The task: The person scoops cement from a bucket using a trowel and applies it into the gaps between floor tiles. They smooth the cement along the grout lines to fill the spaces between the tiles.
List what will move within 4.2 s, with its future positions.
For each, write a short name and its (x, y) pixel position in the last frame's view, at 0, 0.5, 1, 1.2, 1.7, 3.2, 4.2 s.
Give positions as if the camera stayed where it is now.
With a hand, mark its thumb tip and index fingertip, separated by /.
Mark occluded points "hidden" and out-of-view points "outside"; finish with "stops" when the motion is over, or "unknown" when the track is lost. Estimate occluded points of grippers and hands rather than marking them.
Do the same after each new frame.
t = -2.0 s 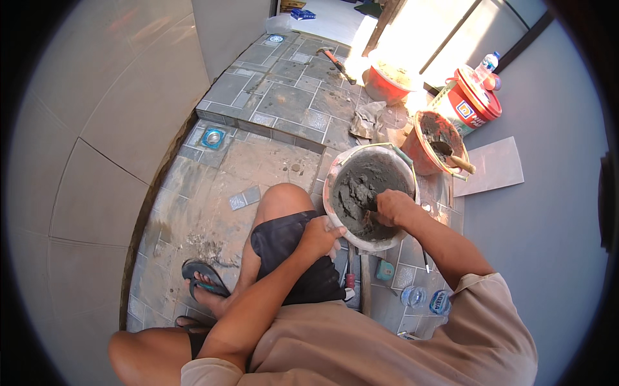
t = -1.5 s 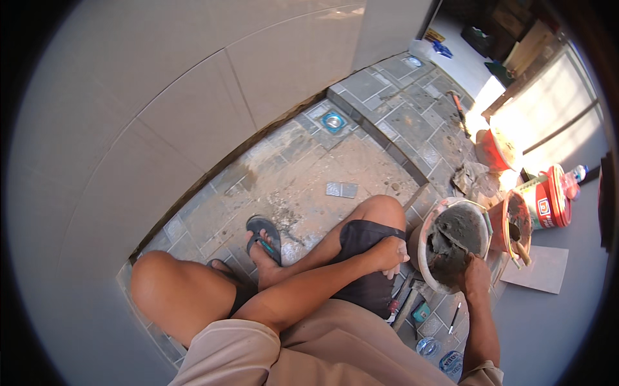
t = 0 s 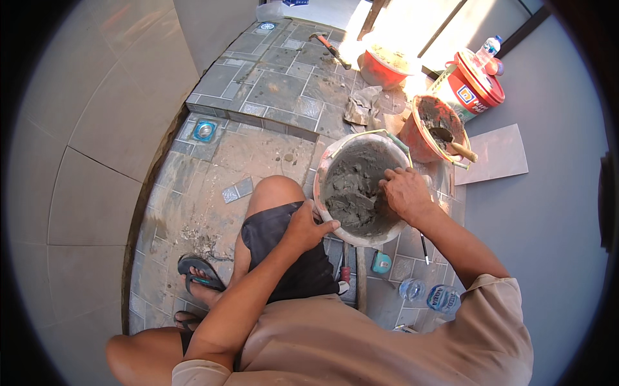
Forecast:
white cement bucket: (365, 189) (358, 187) (241, 151) (136, 236) (155, 335) (160, 309) (173, 300)
cement-covered trowel: (375, 201) (362, 208) (253, 160) (163, 239) (171, 320) (132, 340) (128, 336)
left hand: (333, 223)/(319, 213) (336, 224)/(335, 212) (222, 233)/(212, 206) (165, 291)/(150, 274) (188, 359)/(175, 354) (186, 321)/(182, 316) (198, 316)/(191, 311)
right hand: (388, 190)/(388, 191) (380, 215)/(385, 211) (280, 147)/(280, 146) (174, 217)/(173, 211) (174, 310)/(168, 306) (141, 336)/(135, 327) (133, 332)/(134, 324)

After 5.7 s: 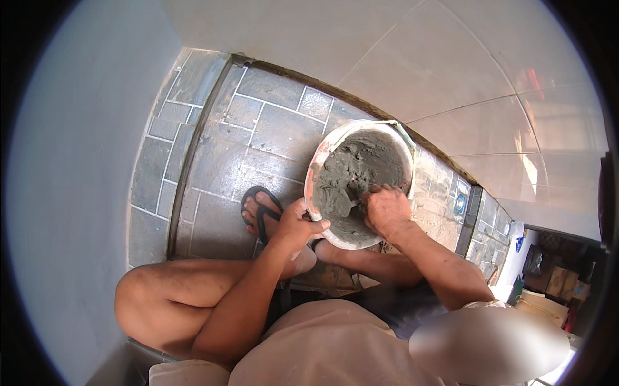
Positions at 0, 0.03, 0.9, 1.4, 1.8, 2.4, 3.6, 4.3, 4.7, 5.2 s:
white cement bucket: (360, 184) (359, 184) (365, 188) (361, 190) (360, 189) (362, 185) (339, 180) (357, 184) (363, 189) (358, 190)
cement-covered trowel: (346, 201) (346, 200) (286, 82) (262, 67) (262, 65) (350, 89) (399, 183) (287, 75) (269, 69) (280, 69)
left hand: (329, 224)/(327, 202) (329, 224)/(327, 203) (338, 221)/(334, 205) (340, 224)/(334, 207) (340, 223)/(333, 208) (336, 224)/(331, 208) (315, 230)/(310, 208) (332, 225)/(331, 207) (338, 228)/(332, 218) (338, 225)/(329, 216)
right hand: (371, 212)/(370, 203) (370, 212)/(369, 204) (311, 103)/(317, 96) (282, 81)/(291, 81) (284, 73)/(288, 75) (385, 121)/(394, 113) (419, 225)/(418, 211) (313, 92)/(316, 90) (290, 66)/(297, 73) (296, 79)/(305, 79)

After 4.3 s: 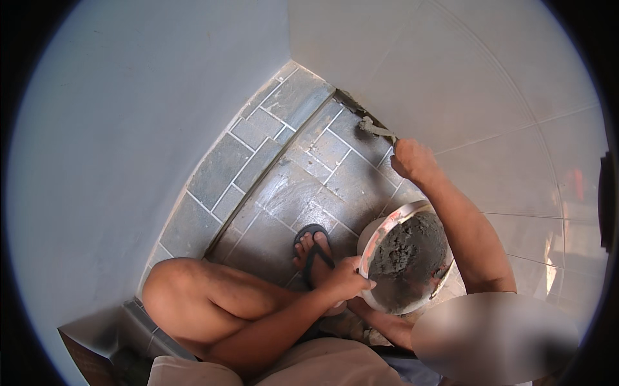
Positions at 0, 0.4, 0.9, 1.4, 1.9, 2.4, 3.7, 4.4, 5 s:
white cement bucket: (406, 256) (409, 261) (405, 261) (406, 259) (408, 260) (407, 261) (416, 253) (417, 259) (419, 262)
cement-covered trowel: (380, 131) (369, 120) (375, 122) (377, 127) (463, 218) (412, 268) (439, 250) (377, 133) (386, 131)
left hand: (372, 284)/(375, 267) (375, 287)/(372, 276) (376, 285)/(372, 275) (376, 283)/(373, 270) (374, 282)/(374, 266) (369, 288)/(371, 269) (386, 279)/(386, 263) (398, 292)/(401, 275) (398, 294)/(398, 279)
right hand: (399, 158)/(401, 156) (389, 127)/(391, 135) (387, 138)/(394, 140) (383, 150)/(393, 152) (471, 261)/(481, 252) (428, 279)/(428, 272) (442, 290)/(450, 274) (393, 154)/(397, 152) (399, 148)/(404, 146)

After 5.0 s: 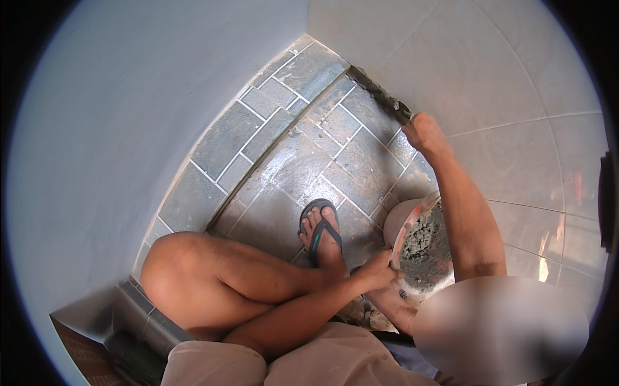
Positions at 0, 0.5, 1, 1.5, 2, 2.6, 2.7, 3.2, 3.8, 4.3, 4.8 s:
cement-covered trowel: (397, 110) (491, 212) (432, 253) (410, 264) (447, 215) (397, 123) (399, 122) (403, 122) (481, 244) (407, 258) (419, 263)
left hand: (401, 275)/(401, 260) (399, 270)/(395, 258) (390, 277)/(396, 259) (387, 280)/(395, 265) (392, 270)/(395, 256) (397, 276)/(398, 261) (397, 278)/(399, 263) (399, 277)/(400, 262) (398, 270)/(395, 257) (382, 273)/(388, 258) (384, 272)/(391, 259)
right hand: (409, 128)/(413, 127) (493, 257)/(503, 243) (444, 267)/(445, 265) (419, 281)/(422, 277) (452, 261)/(459, 250) (411, 146)/(416, 151) (414, 140)/(417, 148) (412, 136)/(420, 141) (481, 277)/(483, 270) (410, 277)/(412, 276) (432, 280)/(426, 281)

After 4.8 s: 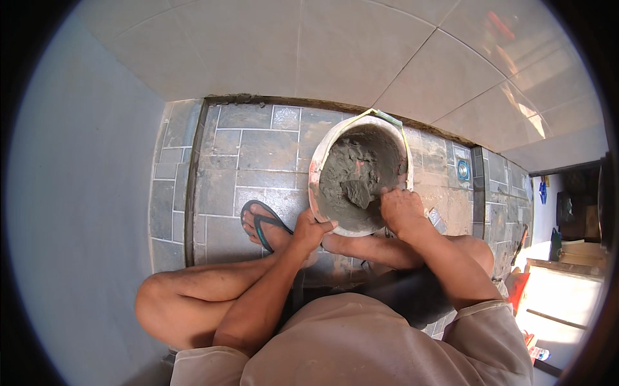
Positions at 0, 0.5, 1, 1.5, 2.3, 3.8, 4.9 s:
white cement bucket: (360, 175) (357, 182) (304, 183) (198, 159) (205, 163) (235, 180) (227, 177)
cement-covered trowel: (363, 194) (348, 195) (373, 146) (321, 125) (315, 105) (240, 208) (228, 196)
left hand: (335, 224)/(334, 209) (336, 226)/(335, 213) (284, 232)/(279, 215) (189, 223)/(179, 208) (190, 218)/(184, 206) (207, 231)/(208, 214) (205, 228)/(205, 212)
right hand: (386, 200)/(385, 205) (362, 212)/(365, 207) (396, 187)/(398, 176) (340, 141)/(342, 136) (327, 113)/(332, 110) (259, 224)/(267, 222) (260, 212)/(258, 200)

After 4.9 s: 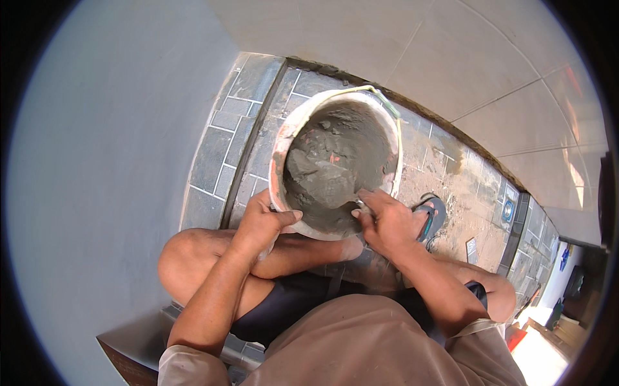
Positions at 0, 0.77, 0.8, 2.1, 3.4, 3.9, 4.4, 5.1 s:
white cement bucket: (336, 164) (305, 153) (306, 152) (306, 151) (331, 166) (311, 156) (312, 156) (308, 152)
cement-covered trowel: (331, 185) (363, 92) (366, 90) (381, 97) (316, 195) (407, 138) (384, 96) (396, 90)
left hand: (297, 214)/(297, 195) (278, 209)/(275, 193) (278, 209)/(276, 193) (281, 204)/(278, 188) (298, 220)/(297, 200) (283, 207)/(281, 189) stops
right hand: (364, 213)/(363, 199) (387, 117)/(392, 115) (388, 114)/(393, 112) (395, 119)/(399, 118) (351, 219)/(350, 210) (422, 178)/(425, 167) (408, 122)/(410, 117) (414, 112)/(417, 109)

